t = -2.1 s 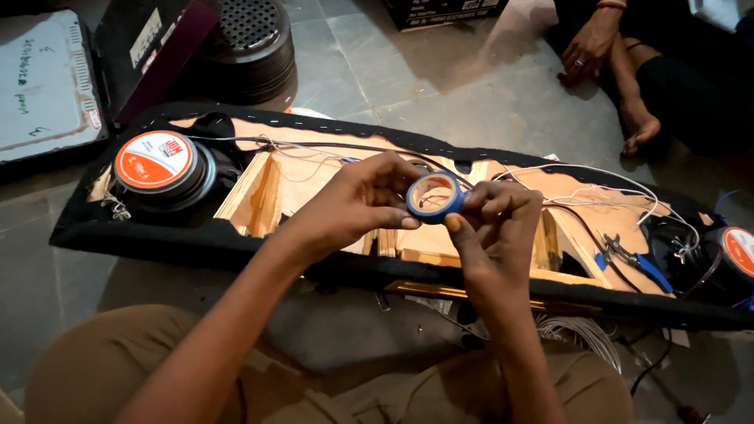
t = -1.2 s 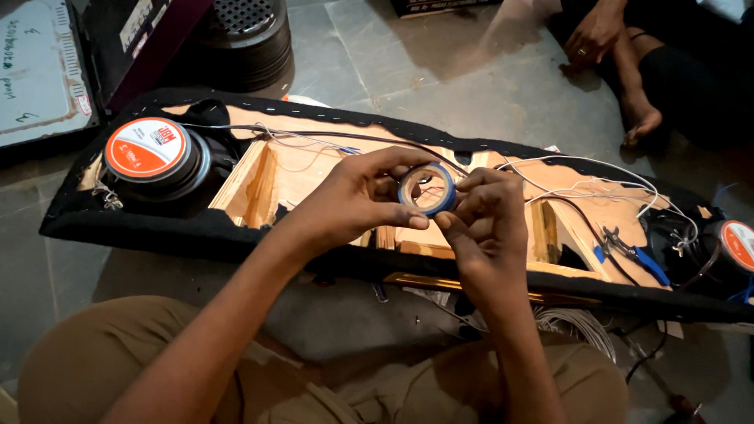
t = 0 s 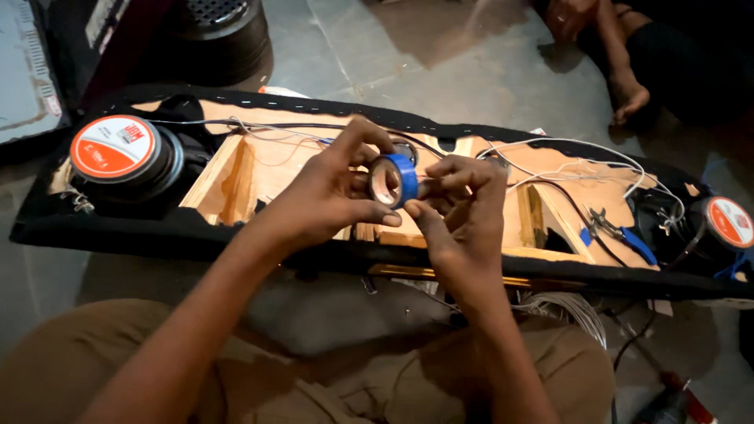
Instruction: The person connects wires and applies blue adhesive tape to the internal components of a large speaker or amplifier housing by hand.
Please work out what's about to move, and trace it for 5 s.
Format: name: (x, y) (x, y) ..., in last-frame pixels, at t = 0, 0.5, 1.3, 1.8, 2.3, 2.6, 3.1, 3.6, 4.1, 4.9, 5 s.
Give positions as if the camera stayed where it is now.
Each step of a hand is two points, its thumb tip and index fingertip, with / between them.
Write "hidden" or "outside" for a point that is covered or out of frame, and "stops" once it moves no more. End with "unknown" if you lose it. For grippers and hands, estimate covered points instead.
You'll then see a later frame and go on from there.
roll of blue tape: (394, 180) (388, 185) (387, 182) (390, 183) (395, 184) (393, 187) (387, 191) (404, 172) (417, 181) (397, 185) (400, 185)
left hand: (396, 222)/(391, 151) (388, 221)/(382, 153) (392, 219)/(382, 153) (391, 212)/(389, 149) (397, 219)/(398, 151) (391, 218)/(396, 154) (396, 192)/(383, 171) (404, 206)/(394, 138) (417, 212)/(406, 151) (407, 207)/(391, 153) (406, 211)/(397, 150)
right hand: (412, 207)/(450, 181) (408, 206)/(440, 183) (407, 204)/(428, 190) (423, 192)/(454, 169) (423, 190)/(447, 167) (417, 195)/(440, 162) (426, 202)/(432, 183) (434, 181)/(455, 166) (453, 179)/(481, 172) (426, 184)/(449, 164) (432, 178)/(457, 165)

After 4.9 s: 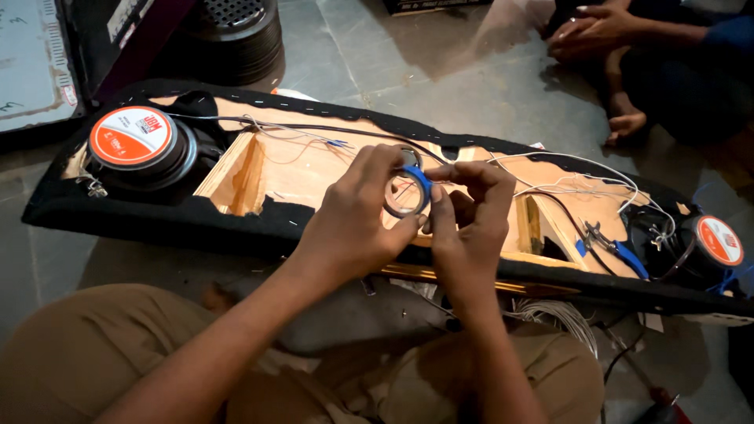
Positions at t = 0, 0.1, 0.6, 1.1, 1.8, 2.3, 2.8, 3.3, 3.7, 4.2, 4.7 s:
roll of blue tape: (408, 191) (411, 191) (402, 185) (405, 187) (420, 197) (409, 194) (408, 204) (402, 193) (404, 195) (440, 196) (393, 142)
left hand: (416, 212)/(404, 160) (415, 217)/(410, 157) (418, 203)/(399, 161) (416, 203)/(400, 162) (428, 213)/(411, 189) (417, 208)/(401, 176) (419, 214)/(395, 192) (418, 205)/(400, 176) (419, 209)/(400, 177) (433, 240)/(449, 205) (415, 177)/(401, 159)
right hand: (435, 191)/(459, 173) (442, 186)/(467, 174) (438, 192)/(479, 159) (461, 180)/(489, 155) (456, 182)/(493, 165) (435, 190)/(436, 188) (475, 172)/(477, 173) (426, 198)/(430, 181) (445, 178)/(433, 185) (469, 174)/(454, 188) (492, 178)/(491, 191)

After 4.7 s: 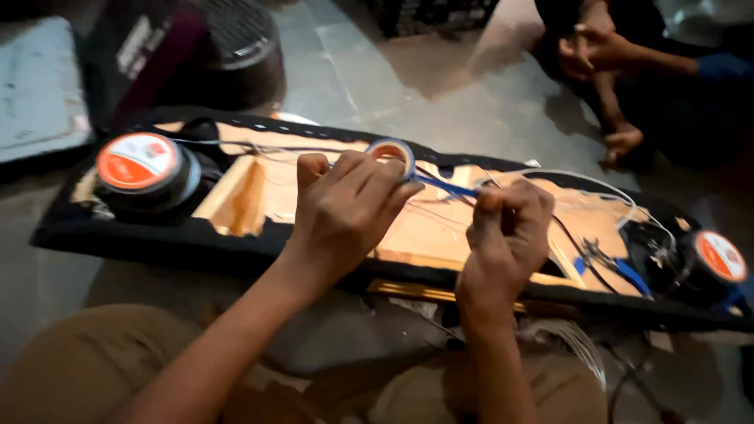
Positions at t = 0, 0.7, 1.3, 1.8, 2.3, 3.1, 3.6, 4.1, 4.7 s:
roll of blue tape: (390, 161) (384, 183) hidden hidden (348, 197) stops
strip of blue tape: (448, 186) (404, 218) hidden hidden (586, 236) (540, 224) (515, 205) (481, 218) (480, 231)
thin white wire: (445, 220) (445, 220) (445, 220) (487, 222) (513, 224) (501, 222) (492, 225) (477, 237) (486, 237)
left hand: (415, 192)/(400, 176) (390, 231)/(389, 208) (480, 157)/(450, 153) (374, 186)/(359, 177) (482, 235)/(490, 226) (474, 245)/(503, 236) (477, 232)/(482, 227) (471, 235)/(468, 228) (466, 239)/(470, 213)
right hand: (487, 192)/(487, 204) (422, 234)/(401, 237) (430, 224)/(414, 230) (642, 289)/(586, 274) (608, 203)/(580, 212) (544, 202)/(525, 209) (519, 196)/(521, 182) (499, 214)/(497, 191) (499, 220)/(489, 194)

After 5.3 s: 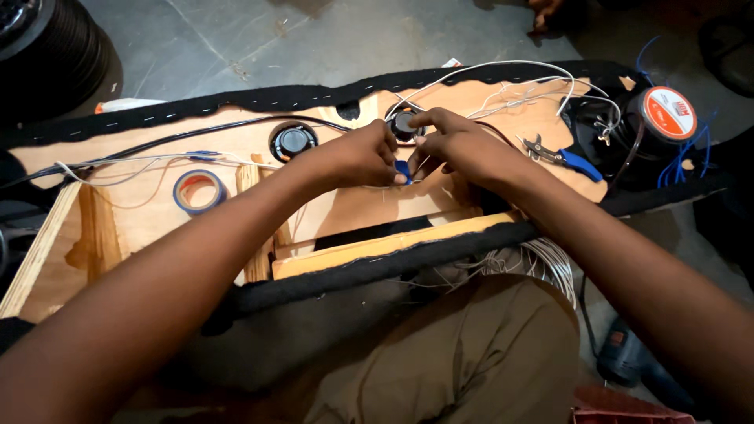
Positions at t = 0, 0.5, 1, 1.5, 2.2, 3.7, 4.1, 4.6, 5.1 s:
strip of blue tape: (403, 172) (409, 181) (418, 177) (427, 173) (418, 188) (420, 178) (421, 179) (424, 181) (427, 184)
thin white wire: (416, 178) hidden hidden hidden (417, 174) (413, 184) (414, 187) (416, 191) (418, 195)
left hand: (403, 182)/(391, 151) (413, 190)/(419, 124) (417, 177)/(439, 126) (416, 174)/(420, 143) (408, 179)/(419, 159) (412, 179)/(402, 144) (421, 176)/(429, 139) (425, 171)/(428, 138) (418, 187)/(428, 150)
right hand: (424, 143)/(409, 126) (417, 169)/(417, 133) (425, 171)/(427, 134) (435, 189)/(414, 129) (408, 184)/(411, 136) (423, 164)/(431, 150) (426, 181)/(428, 169) (434, 185)/(430, 136) (424, 185)/(422, 133)

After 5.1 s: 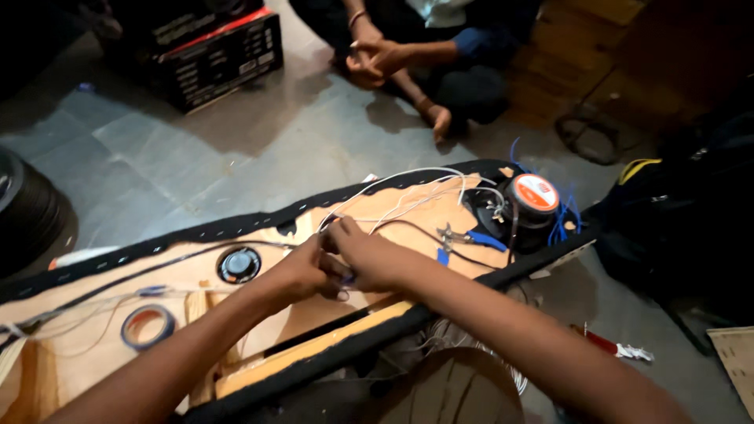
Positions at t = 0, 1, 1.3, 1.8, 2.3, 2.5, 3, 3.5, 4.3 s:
strip of blue tape: (346, 281) (327, 287) (329, 285) (335, 281) (341, 277) (336, 279) hidden hidden (326, 289)
thin white wire: (343, 292) (330, 295) (329, 280) (339, 275) (348, 270) (344, 271) stops
left hand: (338, 286)/(344, 251) (325, 274)/(315, 247) (326, 280)/(310, 247) (332, 274)/(325, 245) (329, 281)/(329, 255) (333, 280)/(328, 245) (327, 268)/(329, 249) (338, 274)/(318, 254) (301, 254)/(282, 238)
right hand: (344, 283)/(334, 238) (341, 282)/(321, 275) (334, 277)/(334, 265) (342, 275)/(334, 254) (353, 272)/(330, 244) (347, 273)/(332, 241) (343, 272)/(329, 241) (341, 258)/(323, 225) (345, 227)/(342, 203)

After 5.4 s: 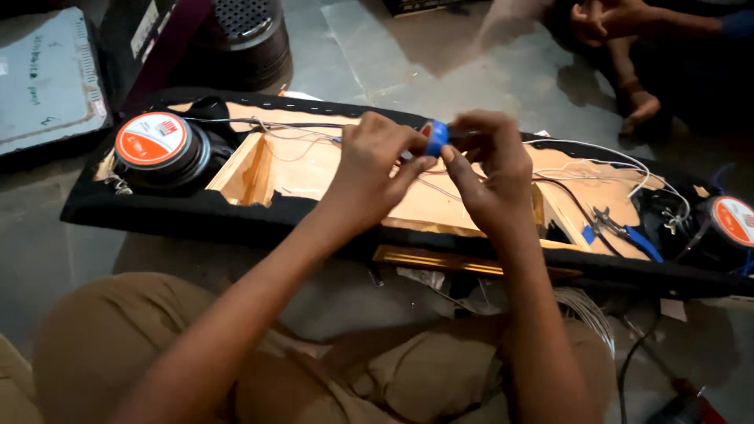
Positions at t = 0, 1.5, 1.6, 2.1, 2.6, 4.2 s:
roll of blue tape: (434, 138) (437, 145) (433, 138) (439, 139) (454, 148) hidden
left hand: (429, 163)/(425, 146) (439, 175)/(440, 158) (440, 171)/(438, 149) (434, 170)/(436, 152) (444, 181)/(447, 157) (422, 80)/(414, 75)
right hand: (444, 151)/(471, 114) (466, 149)/(492, 118) (467, 150)/(493, 120) (463, 145)/(500, 101) (480, 152)/(507, 129) (671, 174)/(625, 187)

